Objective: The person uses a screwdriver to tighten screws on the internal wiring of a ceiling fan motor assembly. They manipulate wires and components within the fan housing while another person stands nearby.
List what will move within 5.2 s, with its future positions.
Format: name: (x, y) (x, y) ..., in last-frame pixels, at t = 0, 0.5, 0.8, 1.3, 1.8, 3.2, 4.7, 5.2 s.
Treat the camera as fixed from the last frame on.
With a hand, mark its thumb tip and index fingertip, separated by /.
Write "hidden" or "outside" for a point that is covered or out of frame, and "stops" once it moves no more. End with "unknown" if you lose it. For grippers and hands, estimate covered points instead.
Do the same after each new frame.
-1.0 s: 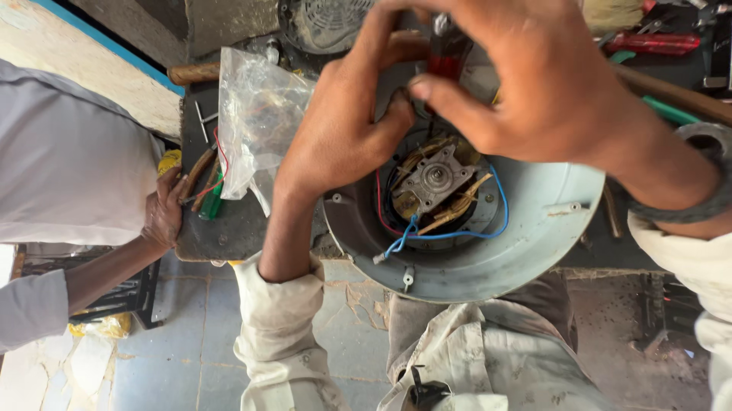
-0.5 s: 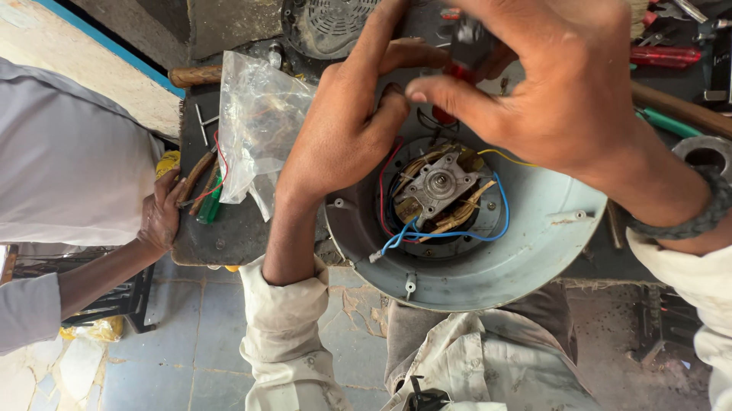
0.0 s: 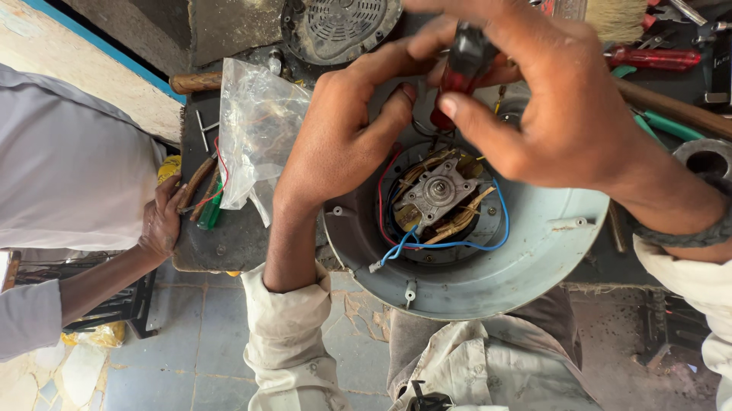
red screwdriver with black-topped handle: (456, 82) (468, 85) (465, 82) (462, 84) (465, 84) (459, 83) (452, 91) (447, 99)
left hand: (408, 98)/(430, 37) (427, 120)/(438, 34) (440, 118)/outside (438, 123)/outside (432, 124)/outside (415, 113)/(419, 19) (407, 105)/(418, 77) unknown
right hand: (443, 96)/(444, 11) (445, 92)/(457, 16) (443, 97)/outside (446, 108)/outside (439, 106)/outside (441, 100)/(444, 31) (460, 112)/(450, 89) (453, 95)/(441, 89)

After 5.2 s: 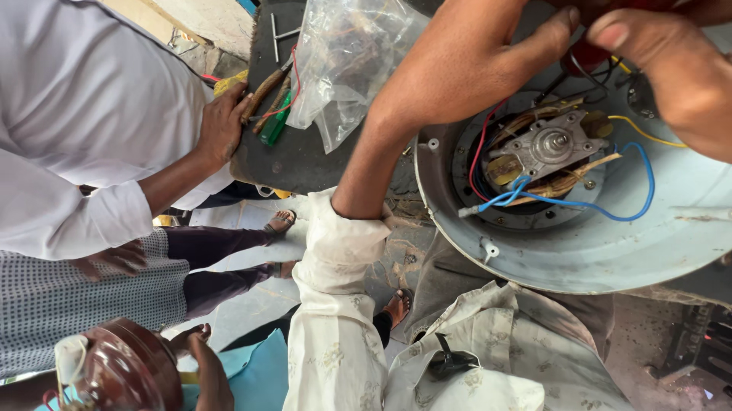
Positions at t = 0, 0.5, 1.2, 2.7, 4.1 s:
red screwdriver with black-topped handle: (588, 48) (576, 52) (619, 5) hidden (608, 20)
right hand: (602, 42)/(582, 35) (584, 55)/(578, 40) (596, 34)/outside unknown

